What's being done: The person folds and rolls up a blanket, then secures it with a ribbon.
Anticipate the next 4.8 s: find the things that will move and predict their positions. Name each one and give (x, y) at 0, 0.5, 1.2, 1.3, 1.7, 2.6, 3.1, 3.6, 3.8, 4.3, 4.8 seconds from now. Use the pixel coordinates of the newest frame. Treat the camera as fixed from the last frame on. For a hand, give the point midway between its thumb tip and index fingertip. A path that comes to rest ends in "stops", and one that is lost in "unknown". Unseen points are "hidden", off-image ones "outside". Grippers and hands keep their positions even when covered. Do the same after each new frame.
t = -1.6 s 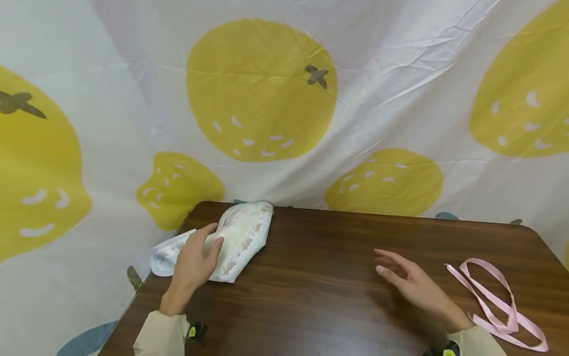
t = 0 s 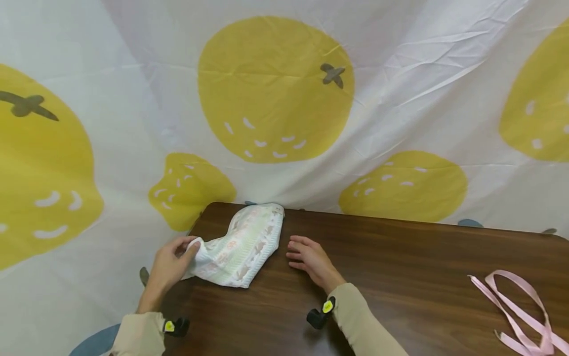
pastel striped baby blanket: (238, 249) (240, 249) (249, 260) (252, 260) (269, 259) (324, 273) (350, 287) (351, 289) (354, 290) (367, 307) (365, 303)
left hand: (207, 237) (210, 239) (216, 242) (219, 240) (231, 240) (279, 244) (303, 253) (309, 253) (315, 254) (345, 272) (333, 275)
right hand: (294, 236) (283, 234) (290, 233) (295, 231) (313, 231) (376, 253) (407, 277) (410, 255) (385, 255) (348, 255) (362, 271)

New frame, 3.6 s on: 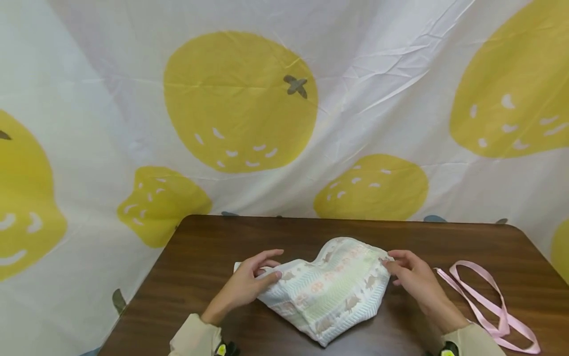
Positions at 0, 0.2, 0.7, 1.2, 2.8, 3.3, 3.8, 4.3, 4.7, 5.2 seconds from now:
pastel striped baby blanket: (325, 290) (326, 291) (338, 305) (337, 302) (377, 303) (385, 304) (376, 303) (366, 299) (357, 290) (351, 289)
left hand: (285, 258) (290, 258) (319, 274) (308, 278) (331, 277) (336, 284) (318, 260) (292, 255) (269, 250) (252, 261)
right hand: (381, 252) (357, 254) (322, 257) (335, 271) (412, 305) (430, 310) (441, 301) (437, 298) (433, 291) (439, 291)

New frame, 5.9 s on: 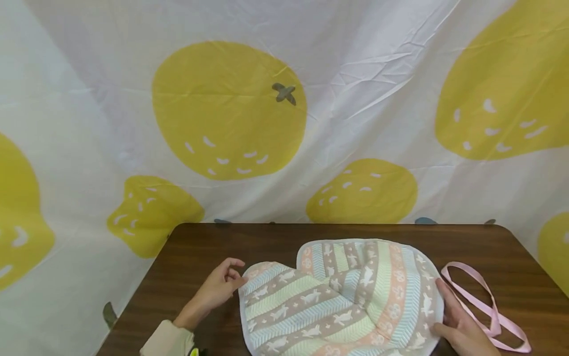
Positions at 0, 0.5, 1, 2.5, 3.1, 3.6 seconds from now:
pastel striped baby blanket: (345, 302) (348, 302) (347, 303) (338, 304) (331, 304) (328, 305)
left hand: (252, 267) (293, 248) (305, 253) (248, 285) (244, 295) (235, 274)
right hand: (426, 294) (424, 292) (419, 292) (381, 254) (367, 243) (374, 244)

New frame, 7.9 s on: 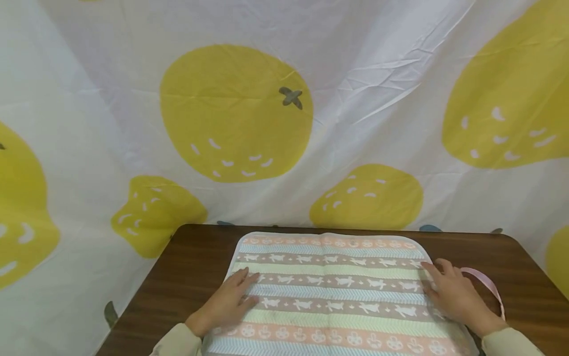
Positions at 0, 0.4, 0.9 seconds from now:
right hand: (414, 271) (385, 282) (388, 284)

